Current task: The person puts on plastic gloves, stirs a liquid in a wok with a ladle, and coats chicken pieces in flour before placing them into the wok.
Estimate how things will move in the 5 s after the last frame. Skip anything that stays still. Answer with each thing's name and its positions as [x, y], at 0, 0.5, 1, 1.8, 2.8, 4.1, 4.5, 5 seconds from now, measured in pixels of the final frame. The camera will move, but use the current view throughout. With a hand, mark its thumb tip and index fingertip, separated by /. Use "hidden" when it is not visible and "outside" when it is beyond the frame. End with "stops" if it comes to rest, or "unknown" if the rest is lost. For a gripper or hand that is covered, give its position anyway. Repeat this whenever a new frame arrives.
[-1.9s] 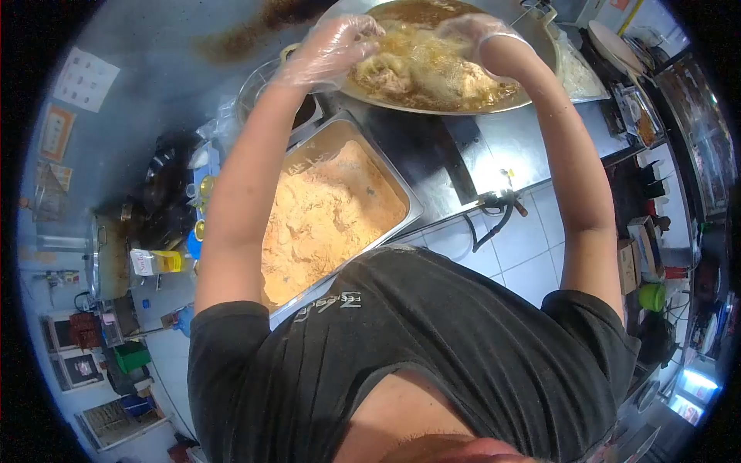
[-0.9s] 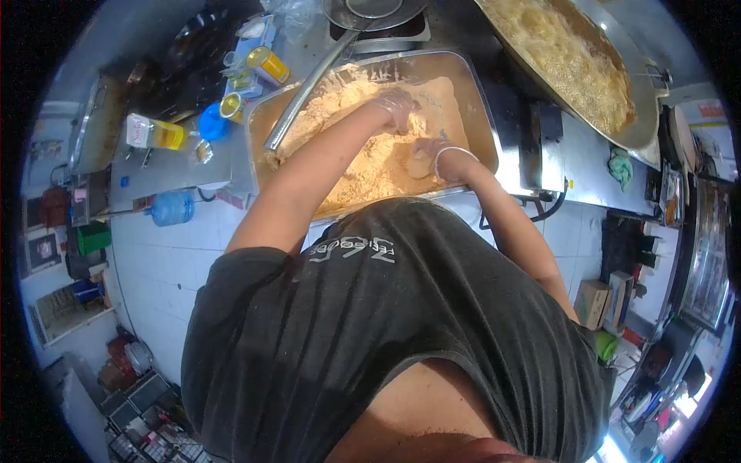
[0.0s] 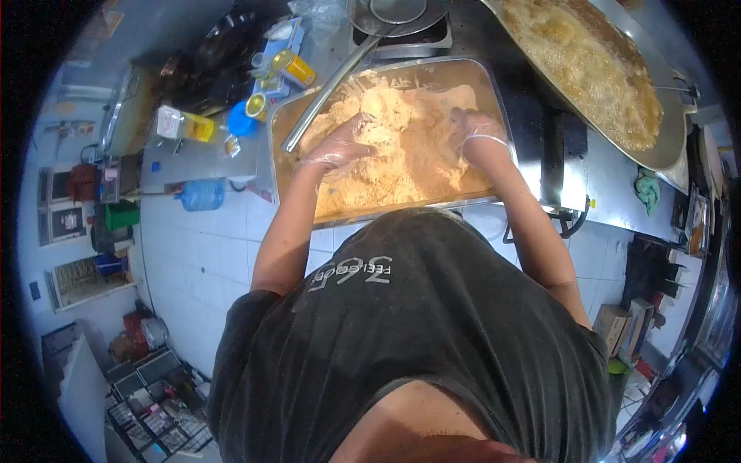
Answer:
flour-coated chicken piece: [373, 134] [369, 139] [373, 141] [541, 8] hidden hidden hidden hidden
flour-coated chicken piece: [454, 139] [445, 139] [435, 140] [638, 87] hidden hidden hidden hidden
flour-coated chicken piece: hidden hidden hidden hidden hidden [437, 130] [430, 121] [423, 117]
left hand: [378, 154]/[374, 120] [362, 135]/[353, 116] [372, 143]/[371, 121] outside [434, 120]/[429, 117] [354, 141]/[339, 122] [336, 152]/[333, 139] [335, 158]/[336, 151]
right hand: [460, 136]/[454, 123] [449, 142]/[439, 130] [438, 139]/[435, 124] [664, 69]/[665, 48] [471, 111]/[471, 105] [441, 142]/[437, 118] [437, 117]/[431, 103] [427, 130]/[428, 108]

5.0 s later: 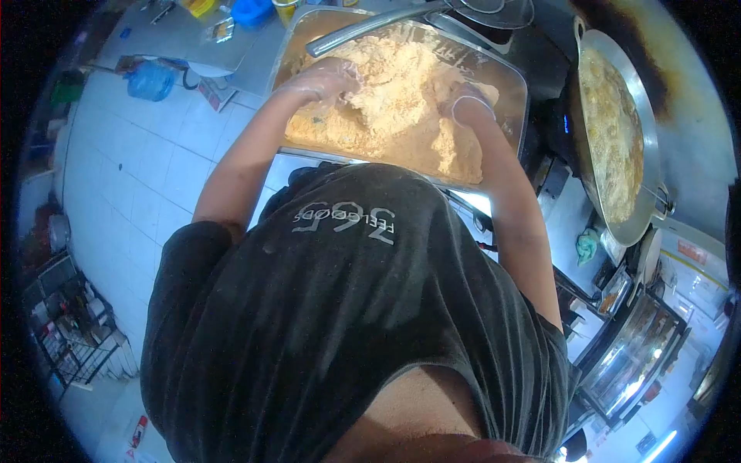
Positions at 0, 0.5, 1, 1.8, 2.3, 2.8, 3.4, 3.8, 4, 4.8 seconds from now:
flour-coated chicken piece: [361, 93] [372, 96] [403, 85] [641, 114] [629, 115] hidden hidden hidden hidden hidden
flour-coated chicken piece: [447, 95] [459, 89] [460, 92] [646, 129] hidden hidden hidden hidden hidden hidden
flour-coated chicken piece: hidden hidden hidden hidden hidden hidden [363, 85] [335, 104] [336, 103] [362, 103]
flour-coated chicken piece: hidden hidden hidden hidden hidden hidden hidden [374, 69] [391, 70] [465, 103]
left hand: [357, 89]/[355, 82] [369, 90]/[373, 84] [408, 76]/[404, 69] [662, 118]/[661, 118] [654, 101]/[652, 95] [366, 83]/[342, 69] [369, 79]/[359, 56] [341, 99]/[333, 88] [331, 98]/[326, 85] [361, 94]/[372, 83]
right hand: [445, 108]/[454, 89] [461, 95]/[461, 73] [463, 98]/[460, 73] [648, 127]/[655, 114] [668, 130]/[667, 123] [433, 77]/[445, 79] [408, 86]/[417, 79] [376, 79]/[377, 55] [392, 80]/[398, 58] [488, 106]/[468, 85]

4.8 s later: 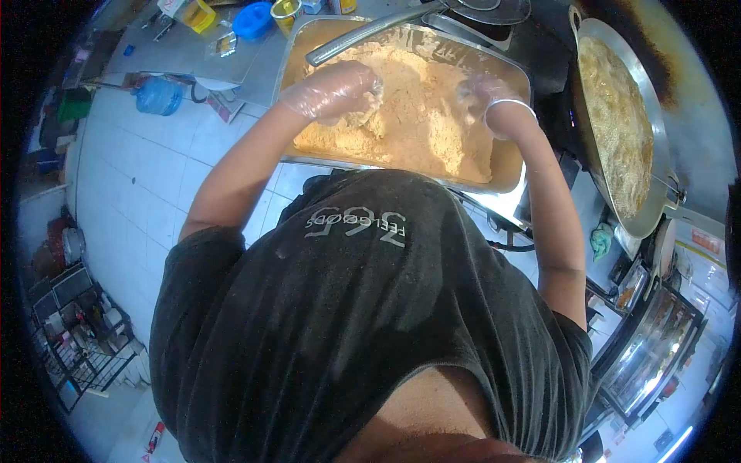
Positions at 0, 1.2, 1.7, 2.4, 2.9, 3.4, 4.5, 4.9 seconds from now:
flour-coated chicken piece: [366, 109] [427, 98] [477, 87] [636, 80] [663, 102] hidden hidden hidden
flour-coated chicken piece: [468, 102] [486, 119] [543, 110] [659, 169] hidden hidden hidden hidden
flour-coated chicken piece: hidden hidden hidden hidden hidden hidden [440, 88] [421, 91]
left hand: [363, 100]/[374, 88] [439, 87]/[446, 75] [503, 67]/[510, 57] [649, 72]/[649, 71] [681, 97]/[682, 91] [375, 85]/[366, 74] [375, 95]/[370, 71] [383, 87]/[361, 71]
right hand: [491, 104]/[470, 84] [483, 119]/[482, 110] [570, 112]/[564, 96] [669, 158]/[670, 158] [684, 122]/[682, 115] [453, 105]/[458, 100] [451, 78]/[443, 74] [428, 101]/[432, 84]

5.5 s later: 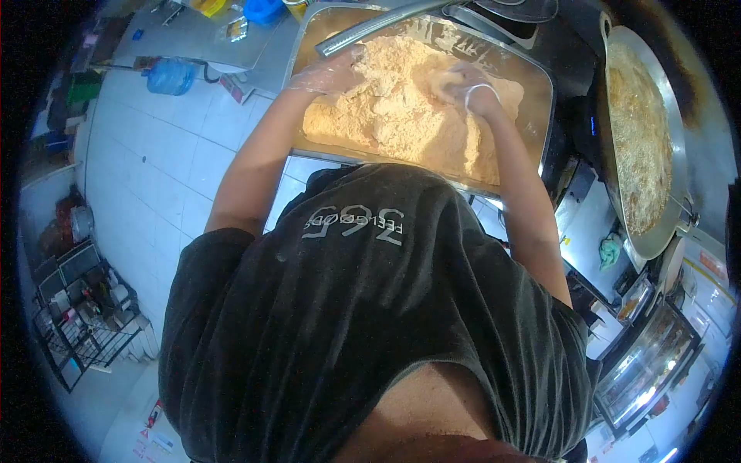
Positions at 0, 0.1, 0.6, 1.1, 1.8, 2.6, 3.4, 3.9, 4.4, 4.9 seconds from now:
flour-coated chicken piece: [366, 69] [370, 69] [378, 72] [382, 71] [401, 75] [523, 63] [632, 171] hidden hidden hidden
flour-coated chicken piece: [445, 83] [456, 84] [459, 88] [463, 86] [476, 79] [577, 101] [635, 204] hidden hidden hidden
left hand: [360, 82]/[360, 51] [365, 85]/[366, 53] [369, 81]/[371, 59] [376, 78]/[374, 58] [397, 80]/[405, 61] [544, 75]/[546, 62] [659, 158]/[660, 153] [477, 109]/[464, 90] [417, 150]/[403, 128] [397, 104]/[396, 75]
right hand: [442, 90]/[451, 68] [448, 87]/[459, 66] [462, 91]/[463, 73] [459, 80]/[466, 71] [474, 82]/[474, 72] [607, 105]/[614, 96] [655, 191]/[662, 182] [522, 116]/[525, 111] [436, 112]/[432, 116] [468, 106]/[476, 96]

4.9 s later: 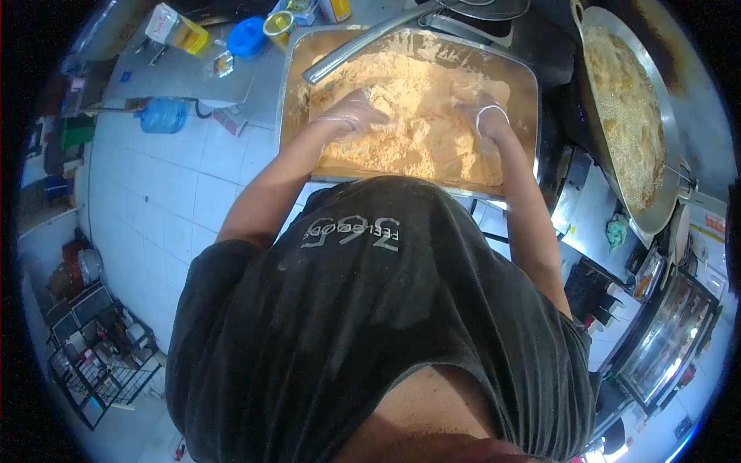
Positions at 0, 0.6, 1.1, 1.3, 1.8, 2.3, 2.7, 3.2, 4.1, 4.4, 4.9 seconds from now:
flour-coated chicken piece: [382, 111] [383, 130] [392, 133] [384, 130] [385, 127] [396, 111] [410, 96] [647, 78] hidden hidden hidden
flour-coated chicken piece: [463, 113] [441, 121] [445, 119] [459, 107] [455, 98] [453, 103] [459, 107] [666, 134] hidden hidden hidden
left hand: [386, 121]/[381, 92] [378, 150]/[376, 128] [378, 148]/[384, 126] [386, 128]/[385, 104] [380, 127]/[383, 113] [388, 111]/[390, 101] [409, 101]/[412, 88] [664, 75]/[658, 65] [644, 142]/[633, 121] [397, 95]/[373, 85] [399, 147]/[399, 121]
right hand: [455, 112]/[462, 101] [442, 120]/[455, 96] [446, 120]/[454, 96] [450, 108]/[462, 89] [460, 102]/[467, 90] [452, 104]/[454, 85] [455, 108]/[458, 86] [682, 137]/[684, 122] [663, 135]/[664, 125] [468, 120]/[472, 116] [408, 132]/[418, 106]

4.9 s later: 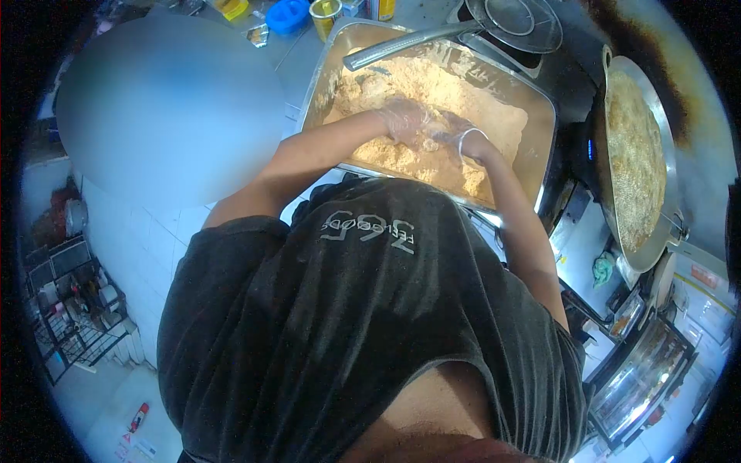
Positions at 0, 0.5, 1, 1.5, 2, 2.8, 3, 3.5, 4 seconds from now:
flour-coated chicken piece: [431, 127] [464, 114] [450, 123] [350, 123] [355, 125] [416, 112] [434, 110] [584, 138] [636, 221]
flour-coated chicken piece: hidden hidden hidden [380, 90] [435, 96] [453, 117] [457, 125] [603, 170] [633, 238]
left hand: [419, 149]/[423, 124] [448, 123]/[447, 100] [435, 129]/[439, 103] [343, 142]/[346, 127] [338, 143]/[346, 127] [405, 108]/[411, 104] [427, 110]/[429, 101] [588, 147]/[596, 125] [643, 221]/[647, 211]
right hand: [431, 136]/[443, 114] [458, 131]/[470, 106] [459, 119]/[452, 112] [381, 101]/[379, 80] [446, 89]/[445, 83] [462, 114]/[463, 99] [460, 129]/[457, 113] [613, 182]/[616, 155] [645, 232]/[651, 222]

